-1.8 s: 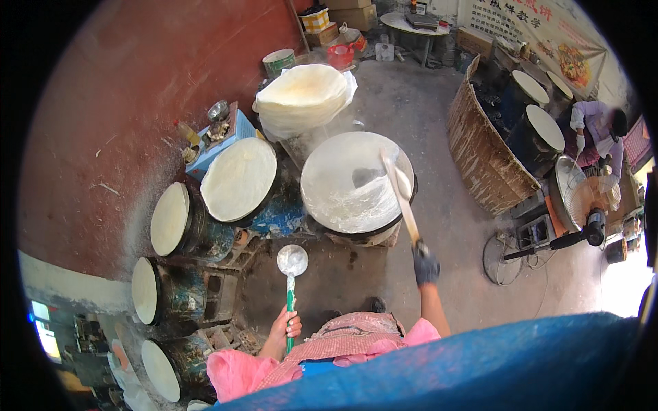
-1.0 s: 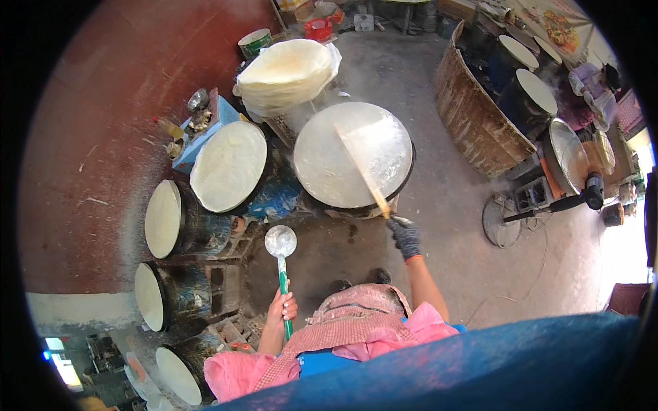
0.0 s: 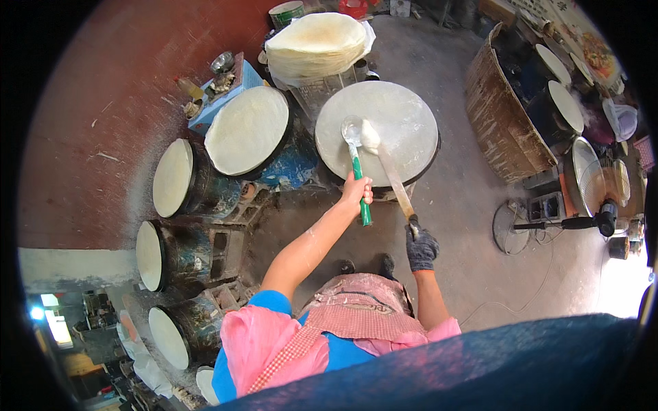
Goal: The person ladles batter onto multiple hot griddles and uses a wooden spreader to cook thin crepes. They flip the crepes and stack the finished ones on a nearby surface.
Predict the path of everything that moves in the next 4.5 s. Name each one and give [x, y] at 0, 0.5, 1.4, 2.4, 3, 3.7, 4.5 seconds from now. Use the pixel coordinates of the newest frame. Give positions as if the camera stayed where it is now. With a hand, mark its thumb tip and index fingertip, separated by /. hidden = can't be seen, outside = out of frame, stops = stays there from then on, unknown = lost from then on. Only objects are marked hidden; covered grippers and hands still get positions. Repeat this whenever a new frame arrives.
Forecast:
metal ladle with green handle: [356, 161] [322, 204] [292, 239] [267, 254] [224, 264] [197, 274] [193, 277]
long wooden spreader: [393, 177] [367, 171] [391, 177] [335, 162] [258, 145] [187, 175] [186, 225]
left hand: [370, 181]/[359, 176] [318, 229]/[330, 216] [294, 256]/[297, 250] [271, 266]/[273, 266] [232, 276]/[233, 272] [204, 280]/[206, 277] [196, 279]/[198, 276]
right hand: [412, 230]/[417, 220] [409, 239]/[416, 231] [404, 238]/[414, 234] [370, 212]/[380, 207] [286, 191]/[293, 181] [216, 189]/[219, 181] [205, 211]/[208, 202]

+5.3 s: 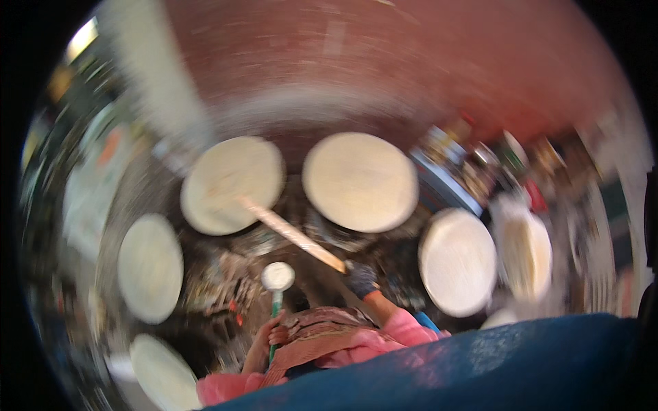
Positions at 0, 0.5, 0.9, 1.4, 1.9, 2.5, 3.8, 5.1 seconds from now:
metal ladle with green handle: [277, 299] [302, 291] [314, 302] [276, 304] [268, 312] [250, 303] [257, 303] [254, 299]
long wooden spreader: [298, 238] [411, 245] [402, 248] [320, 211] [234, 237] [249, 224] [263, 235] [233, 230]
left hand: [278, 317]/[281, 315] [293, 308]/[303, 304] [305, 316]/[316, 313] [278, 319]/[283, 319] [278, 325]/[276, 336] [260, 317]/[262, 316] [267, 313]/[265, 327] [263, 314]/[260, 319]
right hand: [344, 274]/[348, 268] [423, 282]/[427, 274] [420, 280]/[423, 277] [361, 259]/[367, 252] [281, 224]/[273, 211] [299, 238]/[307, 232] [313, 263]/[309, 256] [268, 200]/[262, 195]

